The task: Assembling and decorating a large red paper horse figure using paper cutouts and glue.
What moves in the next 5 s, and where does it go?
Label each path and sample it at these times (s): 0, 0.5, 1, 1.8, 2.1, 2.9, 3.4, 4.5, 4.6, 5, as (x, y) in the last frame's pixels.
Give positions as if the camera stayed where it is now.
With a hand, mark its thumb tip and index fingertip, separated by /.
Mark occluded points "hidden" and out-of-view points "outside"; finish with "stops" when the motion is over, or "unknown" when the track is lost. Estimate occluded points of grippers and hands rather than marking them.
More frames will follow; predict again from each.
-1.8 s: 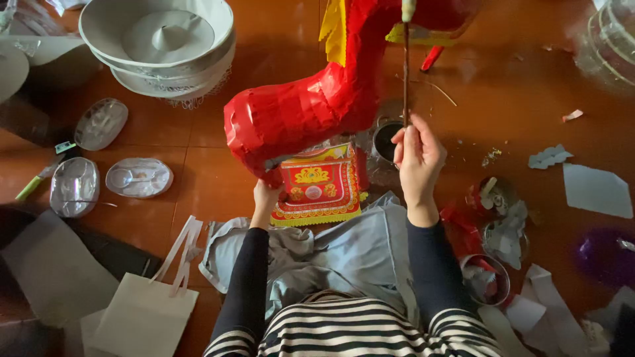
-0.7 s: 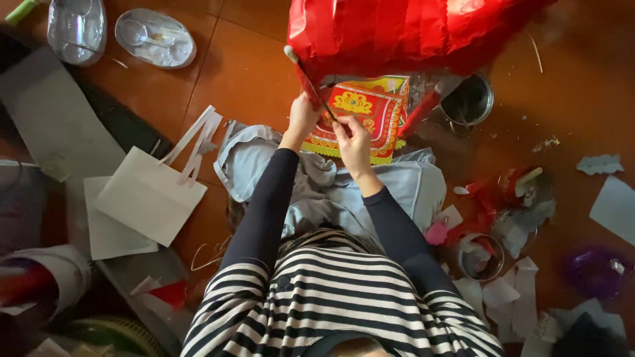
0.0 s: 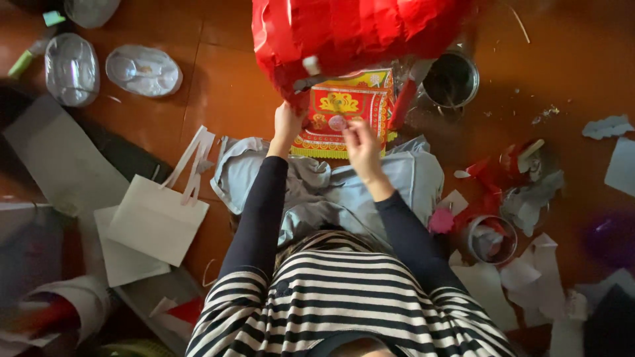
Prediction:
large red paper horse: (357, 30) (363, 36) outside stops
glue stick brush with white tip: (329, 97) (437, 87) (358, 117) (363, 103) (359, 146) (400, 155) (397, 150) (393, 152) stops
small red paper cutout with pale pink back: (204, 166) (204, 166) (204, 166) (204, 166) (204, 166) hidden hidden (209, 103) (208, 98) (218, 96)
left hand: (307, 108)/(300, 97) (307, 113)/(299, 102) (327, 150)/(321, 135) (329, 161)/(325, 152) (329, 153)/(325, 149) (225, 108)/(219, 108) (223, 99)/(218, 108) (204, 98)/(203, 101) (204, 95)/(202, 96) (214, 89)/(212, 87)
right hand: (345, 127)/(348, 126) (431, 124)/(432, 119) (374, 136)/(372, 129) (369, 119)/(367, 114) (373, 166)/(374, 168) (402, 177)/(404, 174) (399, 171)/(402, 167) (394, 171)/(397, 168) stops

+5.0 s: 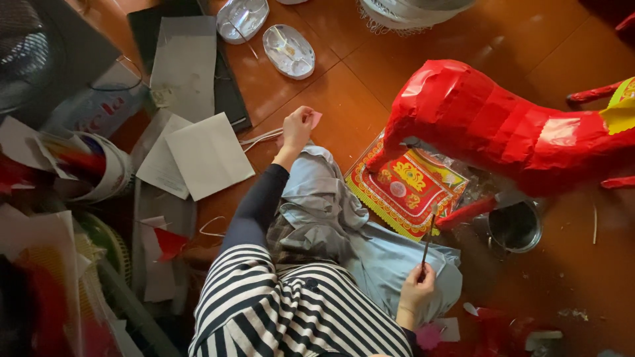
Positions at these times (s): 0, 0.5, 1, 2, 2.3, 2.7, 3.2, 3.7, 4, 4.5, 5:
large red paper horse: (508, 127) (508, 127) (508, 127) (508, 127) (508, 127) (508, 127) (508, 127) (508, 127) (508, 127) (508, 127) (488, 121)
glue stick brush with white tip: (428, 243) (434, 221) (405, 201) (391, 195) (393, 189) (396, 182) (414, 185) (403, 190) (414, 192) (511, 214) (506, 228)
small red paper cutout with pale pink back: (312, 120) (358, 129) (383, 156) (374, 152) (376, 151) (387, 154) (386, 160) (385, 166) (388, 166) (351, 149) (325, 141)
left hand: (312, 113)/(311, 110) (354, 130)/(358, 123) (385, 154)/(387, 152) (375, 150)/(381, 144) (372, 150)/(378, 134) (377, 161)/(384, 146) (376, 162)/(383, 149) (375, 166)/(385, 153) (377, 168)/(385, 156) (336, 141)/(342, 133) (311, 138)/(316, 129)
right hand: (419, 264)/(422, 262) (428, 252)/(429, 247) (405, 234)/(409, 222) (397, 228)/(401, 217) (398, 223)/(403, 212) (403, 219)/(405, 210) (416, 224)/(417, 215) (408, 226)/(406, 217) (417, 235)/(417, 225) (511, 241)/(518, 236) (377, 163)/(393, 152)

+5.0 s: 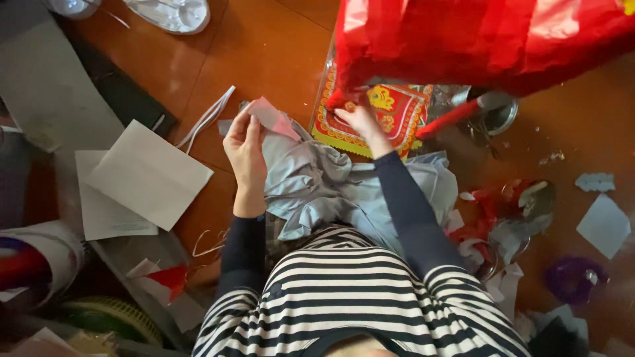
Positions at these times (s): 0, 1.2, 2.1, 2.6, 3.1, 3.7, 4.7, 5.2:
large red paper horse: (466, 40) (634, 25) (616, 30) (497, 40) (425, 33) (408, 22) (345, 46) (345, 46)
glue stick brush with white tip: (486, 134) hidden hidden hidden hidden hidden (488, 99) (397, 89)
small red paper cutout with pale pink back: (272, 118) (389, 105) (454, 50) hidden hidden hidden hidden hidden
left hand: (254, 117)/(255, 103) (475, 80)/(488, 34) (496, 47)/(504, 19) (335, 123)/(349, 97) (329, 123)/(325, 105) (329, 78)/(318, 77) (336, 126)/(337, 114) (325, 134)/(328, 127)
right hand: (336, 105)/(349, 86) (386, 140)/(387, 121) (386, 142)/(386, 123) (364, 143)/(361, 132) (445, 94)/(469, 86) (441, 79)/(459, 68) (479, 128)/(477, 121) (399, 109)/(397, 97)

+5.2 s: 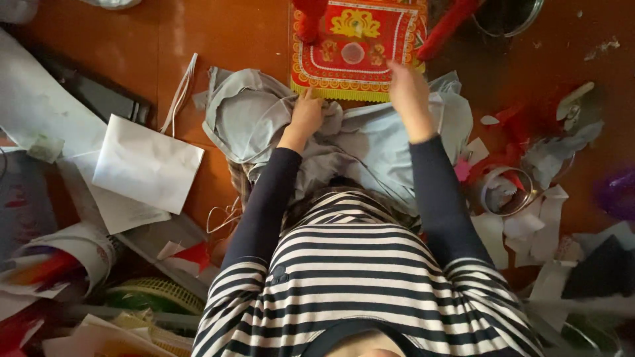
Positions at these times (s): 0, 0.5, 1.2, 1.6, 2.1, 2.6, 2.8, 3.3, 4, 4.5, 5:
glue stick brush with white tip: (382, 52) (368, 71) (416, 86) (470, 80) hidden hidden hidden hidden hidden hidden (494, 24)
bunch of thin white paper strips: (180, 93) (180, 93) (180, 93) (180, 93) (180, 93) (180, 93) (180, 93) (180, 93) (183, 105) outside (340, 121)
left hand: (321, 110)/(323, 101) (323, 109)/(321, 102) (321, 102)/(321, 93) (296, 96)/(295, 77) (226, 123)/(224, 122) (185, 95)/(179, 96) (205, 73)/(204, 63) (219, 42)/(218, 38) (223, 55)/(226, 57) outside outside
right hand: (393, 73)/(388, 59) (386, 102)/(378, 85) (422, 137)/(427, 117) (460, 112)/(468, 93) (459, 141)/(468, 129) (446, 156)/(448, 159) (454, 158)/(457, 161) (450, 139)/(453, 143) (446, 137)/(449, 142) (443, 133)/(444, 138) (435, 130)/(437, 136)

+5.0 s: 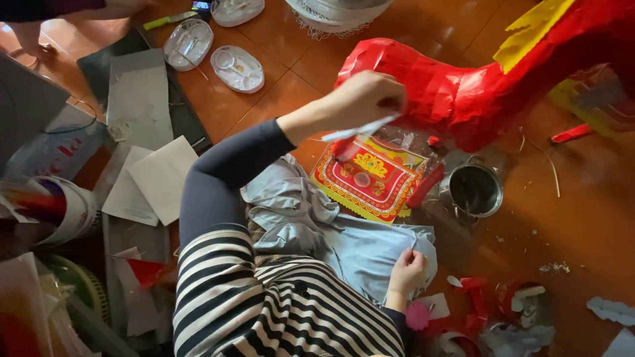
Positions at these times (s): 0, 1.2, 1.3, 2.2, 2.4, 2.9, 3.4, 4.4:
bunch of thin white paper strips: (359, 129) (294, 117) (260, 117) (233, 127) (278, 111) (468, 96) (621, 33) (575, 74)
few loose white paper strips: hidden (357, 166) (358, 197) (253, 131) stops
left hand: (395, 113)/(396, 106) (269, 83)/(268, 74) (227, 89)/(225, 81) (224, 123)/(224, 118) (277, 108)/(276, 102) (471, 91)/(476, 80) outside outside
right hand: (409, 247)/(409, 253) (354, 192)/(349, 196) (368, 205)/(365, 212) (286, 123)/(283, 105) (363, 184)/(364, 175) (386, 208)/(387, 206) (393, 211)/(394, 208) (391, 214)/(390, 212)

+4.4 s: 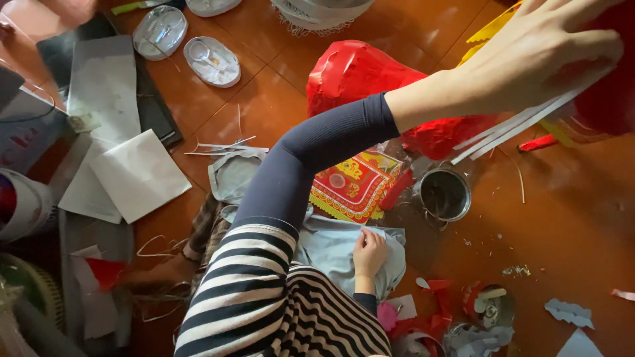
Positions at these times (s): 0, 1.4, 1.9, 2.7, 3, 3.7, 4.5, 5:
bunch of thin white paper strips: (516, 124) hidden hidden (493, 134) stops

